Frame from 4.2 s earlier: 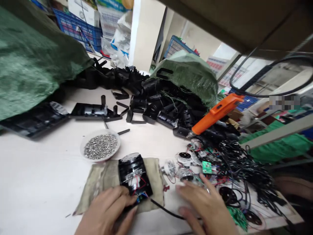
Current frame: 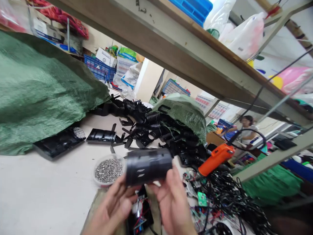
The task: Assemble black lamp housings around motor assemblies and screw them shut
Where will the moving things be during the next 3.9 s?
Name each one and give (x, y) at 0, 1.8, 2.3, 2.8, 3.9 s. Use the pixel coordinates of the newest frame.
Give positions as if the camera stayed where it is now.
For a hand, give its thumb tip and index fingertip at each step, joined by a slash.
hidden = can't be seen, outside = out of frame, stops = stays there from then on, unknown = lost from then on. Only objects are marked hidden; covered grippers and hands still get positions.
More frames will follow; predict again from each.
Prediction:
black lamp housing with motor and cord: (140, 212) (139, 220) (143, 219) (145, 220) (146, 214)
black housing cover half: (148, 166) (142, 213) (146, 214) (147, 214) (147, 209)

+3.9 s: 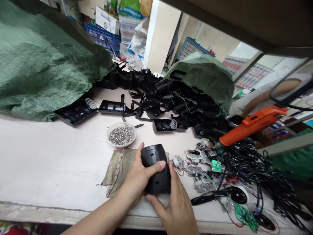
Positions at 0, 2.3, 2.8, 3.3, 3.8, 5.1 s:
black lamp housing with motor and cord: (156, 172) (157, 171) (151, 161) (172, 188) (171, 188) (163, 182)
black housing cover half: (156, 168) (157, 170) (150, 157) (165, 193) (165, 191) (161, 182)
left hand: (164, 158)/(144, 144) (168, 176)/(156, 152) (152, 153)/(153, 154) (176, 206)/(162, 161) (171, 201)/(159, 159) (166, 198)/(163, 161)
right hand: (152, 192)/(171, 166) (154, 186)/(172, 159) (168, 183)/(166, 187) (206, 169)/(176, 159) (197, 164)/(173, 161) (169, 152)/(156, 157)

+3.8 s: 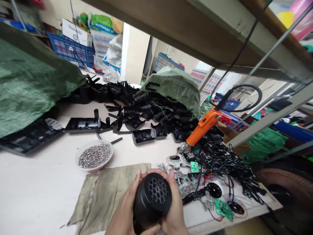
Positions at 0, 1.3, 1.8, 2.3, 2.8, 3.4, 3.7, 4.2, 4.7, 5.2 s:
black lamp housing with motor and cord: (152, 202) (143, 198) (145, 198) (130, 179) (129, 192) (130, 192) (130, 192) (131, 191) (130, 191) (129, 193)
black housing cover half: (146, 208) (141, 199) (144, 195) (129, 175) (129, 190) (130, 190) (130, 190) (130, 189) (129, 189) (128, 191)
left hand: (154, 217)/(139, 174) (148, 215)/(143, 175) (152, 206)/(145, 173) (127, 168)/(133, 171) (106, 179)/(108, 164) (95, 151)/(100, 153) (95, 155)/(100, 156) (121, 173)/(119, 175) (121, 172)/(122, 167) (92, 159)/(96, 158)
right hand: (173, 170)/(151, 172) (144, 165)/(132, 173) (146, 159)/(136, 166) (155, 175)/(148, 171) (130, 196)/(136, 169) (97, 148)/(102, 145) (125, 148)/(124, 148) (144, 172)/(136, 172) (147, 175)/(142, 158) (111, 158)/(110, 160)

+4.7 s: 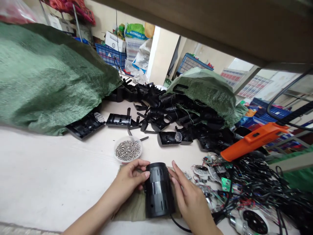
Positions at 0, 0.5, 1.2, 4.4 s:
black lamp housing with motor and cord: (159, 191) (159, 193) (159, 193) (181, 209)
black housing cover half: (158, 189) (158, 191) (158, 191) (181, 204)
left hand: (152, 171)/(150, 165) (128, 153)/(130, 152) (130, 148)/(129, 150) outside/(176, 182)
right hand: (176, 180)/(172, 161) (143, 155)/(141, 156) (166, 163)/(161, 165) unknown

